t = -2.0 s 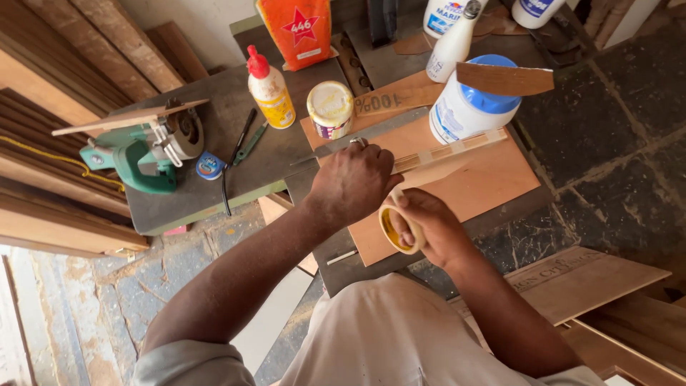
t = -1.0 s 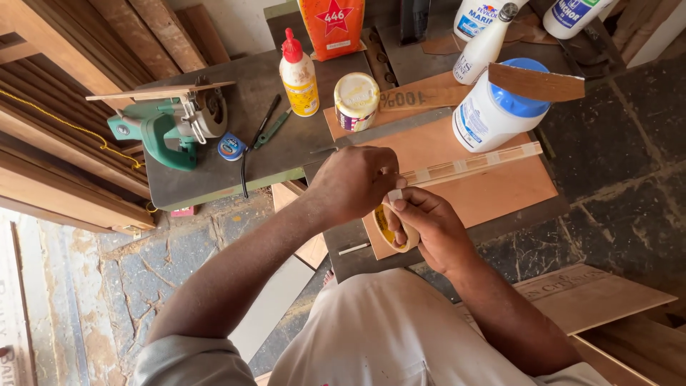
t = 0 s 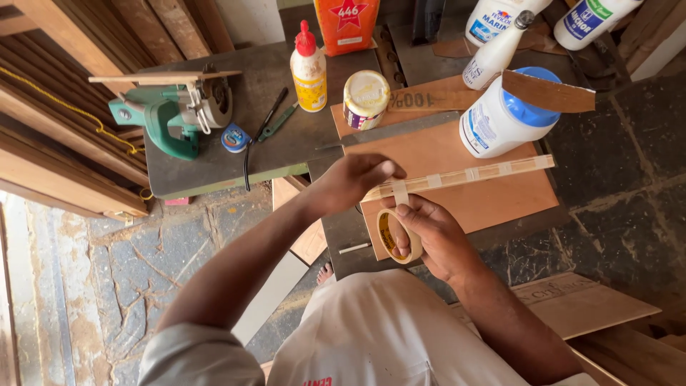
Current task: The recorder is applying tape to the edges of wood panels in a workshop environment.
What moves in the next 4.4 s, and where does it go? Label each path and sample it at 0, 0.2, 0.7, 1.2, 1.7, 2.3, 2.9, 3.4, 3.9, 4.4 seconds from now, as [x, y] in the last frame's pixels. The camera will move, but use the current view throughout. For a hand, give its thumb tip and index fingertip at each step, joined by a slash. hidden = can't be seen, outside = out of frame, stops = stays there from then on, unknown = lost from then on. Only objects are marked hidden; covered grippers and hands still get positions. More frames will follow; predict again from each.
plywood panel with one white face: [456, 179] [456, 175] [451, 164] [454, 168] [457, 170] [440, 192] [432, 202] [406, 233] [420, 208] [422, 201]
roll of masking tape: [399, 235] [399, 228] [386, 219] [390, 220] [478, 230] [531, 220] [514, 207] [488, 229] [498, 219] [500, 210]
left hand: [391, 180]/[395, 176] [390, 199]/[400, 168] [379, 182]/[387, 156] [402, 179]/[385, 162] [393, 187]/[379, 157] [439, 198]/[423, 182] [389, 225]/[373, 193] [347, 252]/[344, 225] [351, 228]/[347, 211] [356, 216]/[353, 202]
right hand: [401, 208]/[383, 206] [400, 200]/[384, 202] [392, 188]/[390, 200] [389, 191]/[388, 201] [489, 225]/[487, 213] [544, 209]/[543, 199] [530, 188]/[513, 178] [478, 234]/[476, 213] [475, 215]/[484, 191] [476, 207]/[483, 186]

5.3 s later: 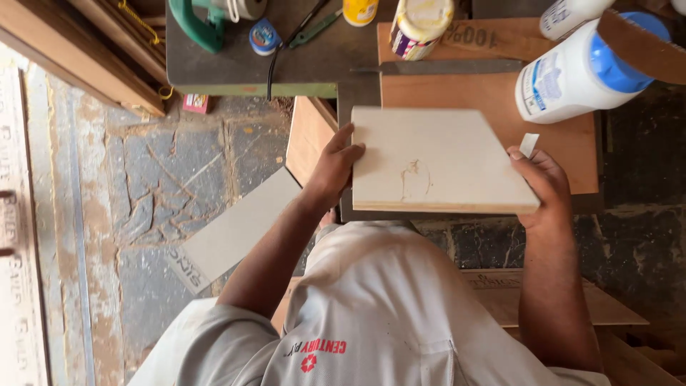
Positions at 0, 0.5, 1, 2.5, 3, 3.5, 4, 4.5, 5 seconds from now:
plywood panel with one white face: [434, 161] [451, 128] [472, 106] [487, 116] [474, 112] [469, 105] [464, 110] [445, 96] [472, 120]
roll of masking tape: [521, 163] [520, 165] [543, 154] [537, 144] [539, 143] [539, 144] [507, 146] [462, 166] [506, 146]
left hand: [360, 146]/[353, 125] [340, 95]/[357, 115] [499, 89]/[537, 67] [562, 69]/[535, 71] [545, 68]/[537, 66] [529, 93]/[543, 74] [538, 105]/[534, 85] [555, 99]/[532, 74] [556, 88]/[536, 79]
right hand: [517, 156]/[513, 152] [555, 133]/[529, 131] [570, 129]/[557, 119] [558, 117]/[546, 114] [564, 117]/[550, 109] [559, 120]/[545, 107] [521, 110]/[506, 126] [487, 136]/[481, 144] [527, 120]/[509, 120]

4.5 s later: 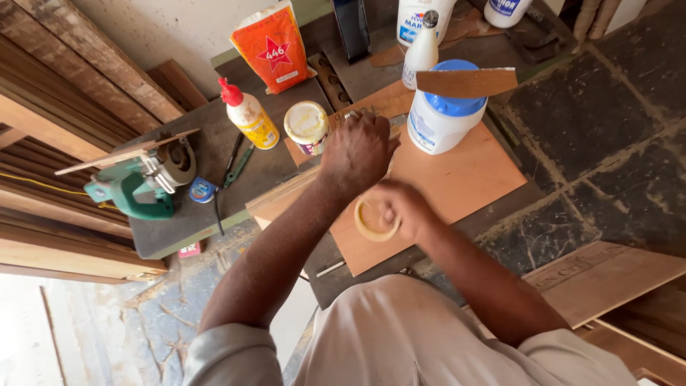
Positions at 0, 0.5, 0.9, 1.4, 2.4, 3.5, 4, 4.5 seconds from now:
plywood panel with one white face: [322, 180] [334, 196] [335, 195] [334, 193] [326, 182] [333, 193] [340, 187] [333, 181]
roll of masking tape: [376, 218] [379, 198] [379, 208] [381, 211] [369, 207] [351, 222] stops
left hand: [398, 147]/[375, 137] [374, 151]/[364, 149] [363, 143]/[353, 147] [357, 148]/[345, 141] [375, 166]/[349, 154] [340, 164]/[333, 165] [329, 165]/[325, 164] [324, 189]/[322, 173]
right hand: [381, 186]/[381, 194] [380, 174]/[371, 178] [372, 176]/[366, 190] [375, 180]/[364, 187] [364, 178]/[358, 185] [347, 188]/[336, 196] [347, 189]/[338, 200] [349, 194]/[346, 204]

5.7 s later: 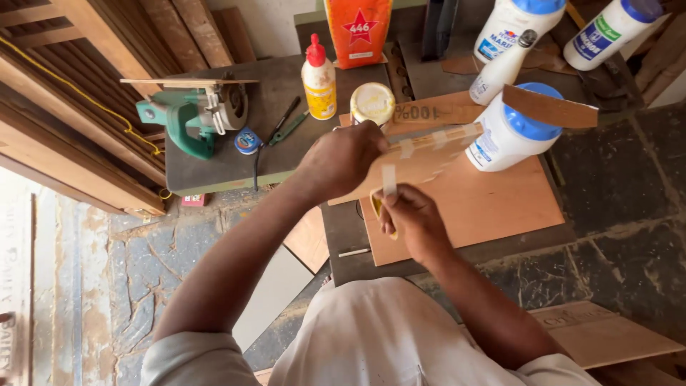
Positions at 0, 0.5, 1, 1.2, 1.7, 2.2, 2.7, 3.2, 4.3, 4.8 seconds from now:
roll of masking tape: [386, 213] [375, 209] [379, 211] [379, 212] [375, 221] [372, 216] [358, 239] [355, 215] [355, 225] [345, 229]
left hand: [383, 149]/[373, 142] [378, 148]/[365, 147] [377, 153]/[367, 154] [363, 157]/[364, 156] [353, 175]/[357, 162] [383, 179]/[360, 164] [381, 171]/[365, 154] [352, 179]/[346, 173] [335, 189]/[344, 169] [328, 191]/[332, 167]
right hand: [390, 198]/[376, 199] [379, 176]/[364, 182] [378, 182]/[364, 189] [379, 182]/[365, 188] [379, 189]/[366, 196] [368, 182]/[367, 193] [358, 221]/[354, 229] [355, 192]/[350, 201] [352, 190]/[337, 196] [346, 192]/[341, 205]

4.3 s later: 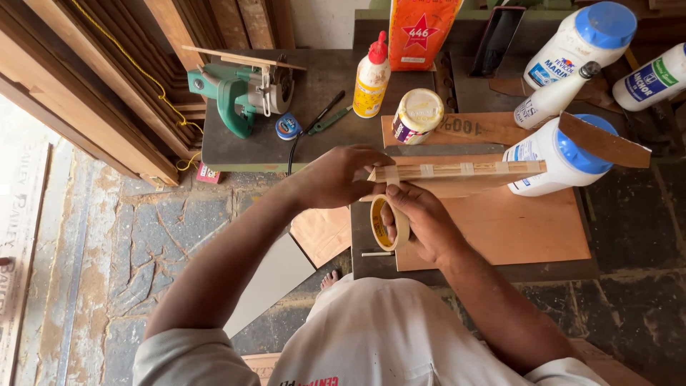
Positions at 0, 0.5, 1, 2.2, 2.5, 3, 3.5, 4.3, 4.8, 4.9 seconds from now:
plywood panel with one white face: [452, 178] [449, 175] [452, 177] [464, 186] [474, 198] [447, 191] [446, 186] [465, 186] [469, 174] [467, 173]
roll of masking tape: [389, 223] [374, 226] [374, 223] [570, 225] [552, 215] [534, 207] [533, 201] [554, 204] [557, 201] [558, 200]
left hand: [381, 184]/[391, 165] [371, 184]/[379, 161] [391, 182]/[378, 166] [487, 191]/[479, 173] [483, 226]/[497, 205] [390, 216]/[376, 188] [394, 214]/[369, 181] [524, 191]/[515, 161] [520, 169]/[496, 156] [521, 168]/[495, 156]
right hand: [394, 188]/[375, 191] [384, 189]/[374, 201] [379, 193]/[376, 198] [572, 209]/[585, 192] [552, 194]/[565, 182] [552, 184]/[560, 169] [548, 179]/[551, 174] [551, 175]/[556, 168] [558, 162]/[559, 163] [556, 161]/[558, 161]

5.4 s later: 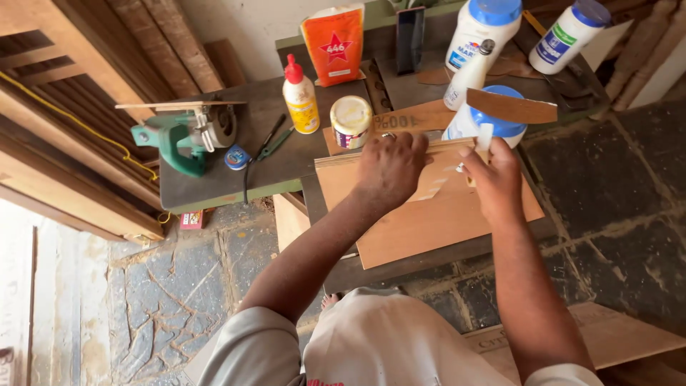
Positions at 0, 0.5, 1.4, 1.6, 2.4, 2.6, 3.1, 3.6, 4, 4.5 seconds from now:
plywood panel with one white face: [391, 177] [393, 222] [407, 211] [407, 210] [393, 196] [393, 194] [381, 174] stops
roll of masking tape: [475, 172] [449, 241] [465, 220] [464, 219] [450, 214] [448, 205] [452, 196] [458, 200] [463, 202] [456, 202]
left hand: [430, 162]/[413, 146] [285, 223]/[311, 229] [335, 235]/[333, 221] [335, 235]/[333, 217] [305, 180]/[306, 197] [401, 197]/[384, 157] [439, 160]/[443, 128] [464, 145]/[455, 146] [464, 134]/[452, 138] [442, 143]/[432, 144]
right hand: [463, 149]/[468, 141] [494, 199]/[454, 205] [456, 214]/[462, 188] [454, 216]/[461, 186] [464, 182]/[452, 184] [461, 172]/[449, 177] [459, 174]/[443, 175] [457, 173]/[448, 182] [464, 174]/[446, 177] [458, 175]/[440, 175]

